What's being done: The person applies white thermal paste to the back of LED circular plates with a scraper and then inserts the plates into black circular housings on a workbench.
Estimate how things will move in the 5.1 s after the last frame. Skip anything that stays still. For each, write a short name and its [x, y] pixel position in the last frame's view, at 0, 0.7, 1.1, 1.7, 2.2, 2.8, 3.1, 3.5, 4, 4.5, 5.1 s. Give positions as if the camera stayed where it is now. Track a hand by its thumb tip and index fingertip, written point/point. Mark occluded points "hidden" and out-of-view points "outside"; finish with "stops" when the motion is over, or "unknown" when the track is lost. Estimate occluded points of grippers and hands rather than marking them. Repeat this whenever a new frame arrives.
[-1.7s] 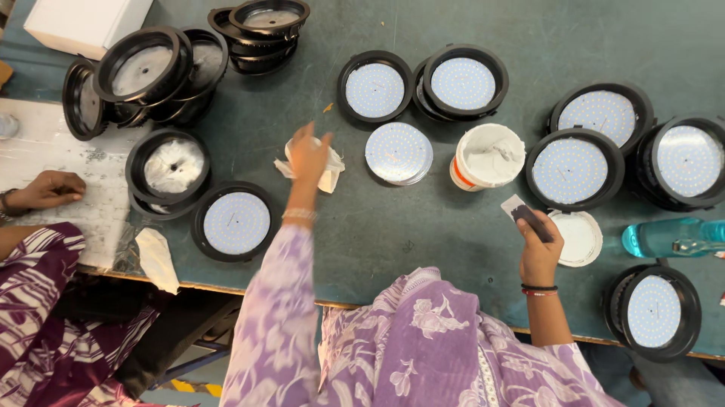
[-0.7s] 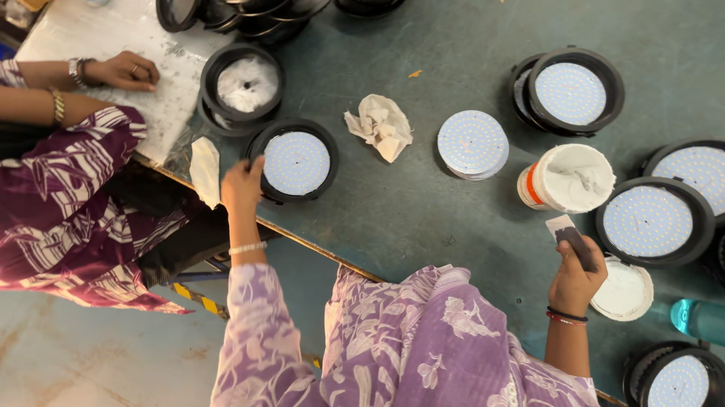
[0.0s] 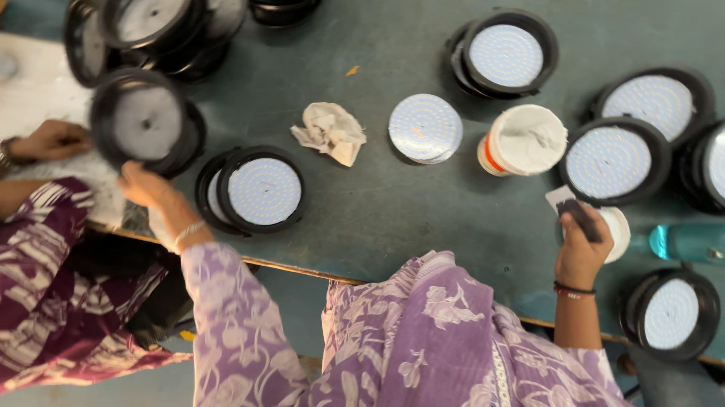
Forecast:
dark-handled scraper: [572, 211] [506, 139] [510, 147] [521, 145] [567, 138] [495, 187] [476, 208] [495, 185] [483, 228] [494, 203] [472, 209]
black circular housing: [142, 121] [369, 172] [389, 173] [474, 193] [485, 195] [488, 199] [488, 199] [487, 202] [486, 199] [490, 199] [494, 200]
black circular housing: [161, 138] [371, 186] [390, 183] stops
left hand: [129, 157]/[131, 155] [337, 183]/[321, 163] [358, 178]/[350, 163] [441, 182]/[438, 169] [460, 184]/[456, 168] [467, 183]/[474, 166] [464, 180]/[473, 164] [466, 181]/[476, 167] [462, 173]/[473, 162] [468, 179]/[479, 162] [468, 185]/[476, 166]
right hand: [567, 217]/[579, 205] [517, 151]/[503, 147] [518, 155]/[502, 151] [521, 160]/[515, 157] [566, 156]/[552, 145] [488, 205]/[491, 187] [479, 225]/[482, 214] [496, 185]/[500, 177] [488, 243]/[477, 235] [500, 221]/[493, 211] [468, 212]/[470, 199]

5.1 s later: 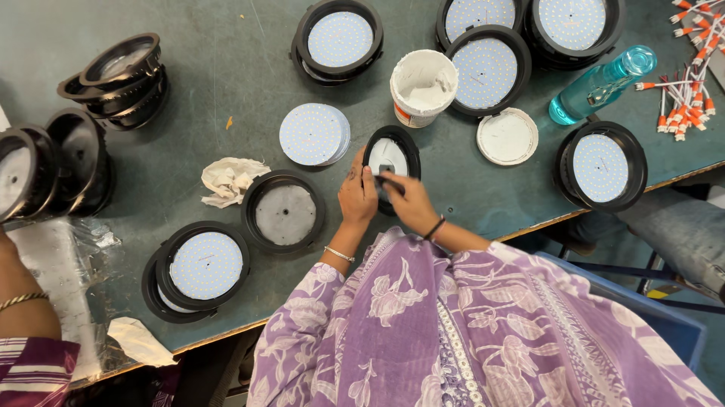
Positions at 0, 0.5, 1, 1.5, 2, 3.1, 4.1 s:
dark-handled scraper: [389, 183] [402, 198] [394, 187] [394, 170] [431, 164] [374, 174] [378, 181]
round white LED plate: [313, 133] [313, 133] [313, 133] [313, 133] [315, 129] [363, 171] [368, 174]
left hand: [366, 167]/[364, 147] [356, 164]/[358, 144] [357, 165]/[357, 145] [354, 167]/[353, 150] [347, 142]/[308, 112] [351, 186]/[342, 130] [344, 171]/[353, 135]
right hand: [387, 187]/[382, 175] [415, 210]/[404, 208] [410, 199]/[393, 197] [407, 176]/[393, 171] [425, 170]/[417, 158] [385, 186]/[377, 175] [385, 189]/[372, 179]

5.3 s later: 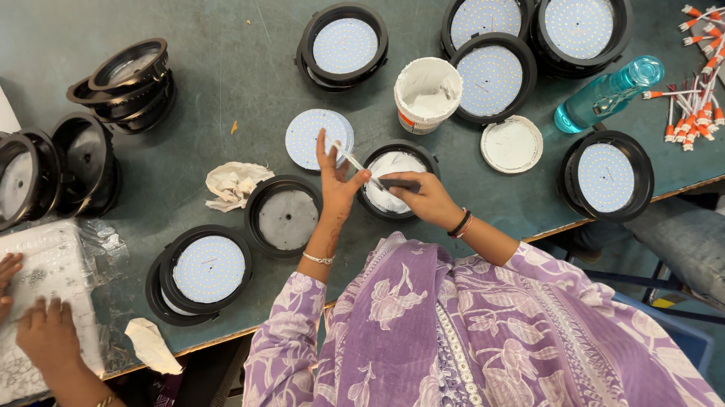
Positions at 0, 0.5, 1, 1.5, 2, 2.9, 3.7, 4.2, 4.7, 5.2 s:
dark-handled scraper: [394, 183] [379, 168] [449, 170] [487, 157] [475, 152] [420, 87] [418, 98] [417, 93] [379, 156] [381, 184]
black circular housing: [398, 180] [398, 180] [398, 180] [399, 177] [398, 185] [197, 164] [205, 157] stops
black circular housing: [285, 216] [285, 216] [285, 216] [285, 216] [285, 216] [285, 216] [385, 166] [378, 156] [380, 173] [380, 174]
round white LED plate: [358, 166] [363, 176] [384, 165] [399, 177] [396, 184] [200, 165] [207, 158] stops
left hand: [369, 173]/[321, 130] [341, 182]/[344, 139] [407, 194]/[375, 137] [397, 186]/[390, 166] [371, 173]/[358, 151] [231, 196]/[191, 196] [352, 172]/[339, 153] [347, 167]/[336, 145] [353, 161]/[347, 149] [351, 162]/[346, 148]
right hand: [392, 190]/[382, 181] [385, 175]/[375, 171] [448, 176]/[441, 165] [483, 164]/[486, 151] [473, 160]/[477, 147] [427, 94]/[419, 87] [423, 106]/[421, 100] [423, 103]/[420, 96] [385, 160]/[378, 153] [396, 199]/[387, 189]

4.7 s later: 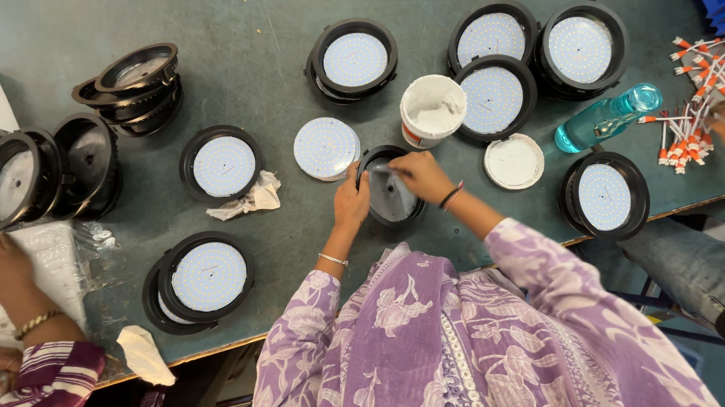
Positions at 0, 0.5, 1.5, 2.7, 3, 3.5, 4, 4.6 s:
dark-handled scraper: [391, 170] [391, 197] [416, 195] [387, 183] [404, 204] [405, 216] [430, 181] [399, 170]
round white LED plate: [325, 147] [325, 147] [325, 147] [325, 147] [325, 147] [325, 147] [328, 144] [369, 187]
left hand: [365, 173]/[359, 161] [364, 174]/[359, 160] [373, 169]/[376, 158] [374, 175]/[371, 157] [369, 173]/[366, 157] [361, 173]/[354, 159] [360, 159]/[320, 113] [344, 196]/[361, 161]
right hand: [397, 174]/[391, 166] [406, 212]/[397, 202] [432, 208]/[420, 208] [403, 192]/[388, 185] [420, 211]/[404, 208] [416, 217]/[403, 212] [427, 188]/[425, 177] [395, 172]/[388, 162]

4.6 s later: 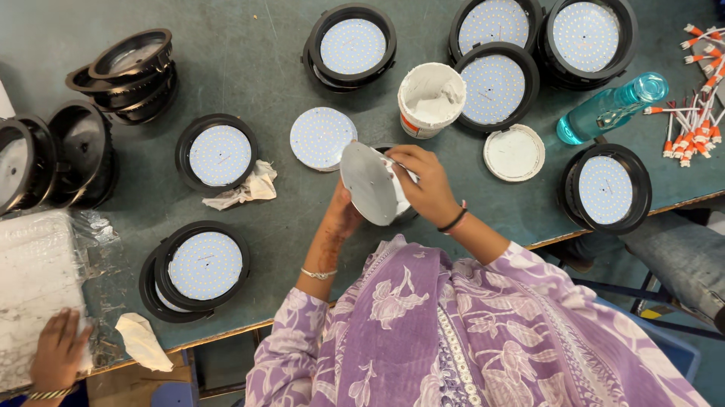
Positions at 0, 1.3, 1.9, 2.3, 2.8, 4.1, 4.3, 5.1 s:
dark-handled scraper: [400, 166] [381, 185] [407, 178] [399, 189] [398, 178] [473, 169] [465, 164] [457, 108]
black circular housing: [391, 187] [391, 187] [391, 187] [391, 187] [391, 187] [391, 188] [369, 195] [190, 167]
black circular housing: [10, 165] [10, 165] [10, 165] [10, 165] [10, 165] [10, 165] [10, 165] outside
round white LED plate: [369, 183] [375, 185] [374, 188] [368, 179] [361, 178] [392, 188] [371, 194] [193, 168]
left hand: [345, 192]/[362, 156] [353, 183]/[360, 155] [332, 163]/[369, 152] [343, 165]/[349, 141] [350, 178]/[333, 144] [369, 185]/[357, 160] [336, 194]/[328, 182] outside
right hand: [397, 168]/[389, 158] [389, 197]/[377, 187] [412, 185]/[405, 184] [398, 196]/[386, 186] [395, 186]/[384, 177] [470, 175]/[471, 166] [462, 171]/[465, 161] [452, 114]/[454, 103]

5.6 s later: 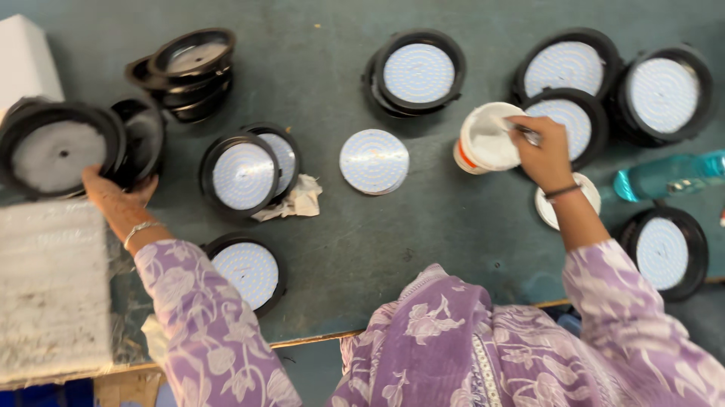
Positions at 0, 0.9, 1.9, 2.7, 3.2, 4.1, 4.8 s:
dark-handled scraper: [521, 130] [481, 138] [471, 153] [460, 194] [427, 198] [454, 200] [430, 189]
black circular housing: [60, 151] [359, 184] [449, 203] [443, 203] stops
left hand: [95, 161]/[116, 156] [309, 188]/[314, 193] [419, 192]/[414, 171] [417, 188]/[415, 172] [420, 182]/[422, 167] [424, 181]/[425, 164] [418, 181]/[416, 163]
right hand: [513, 133]/[510, 120] [491, 147]/[481, 144] [477, 163]/[467, 156] [460, 195]/[462, 188] [433, 216]/[422, 206] [466, 217]/[456, 209] [440, 203]/[430, 194]

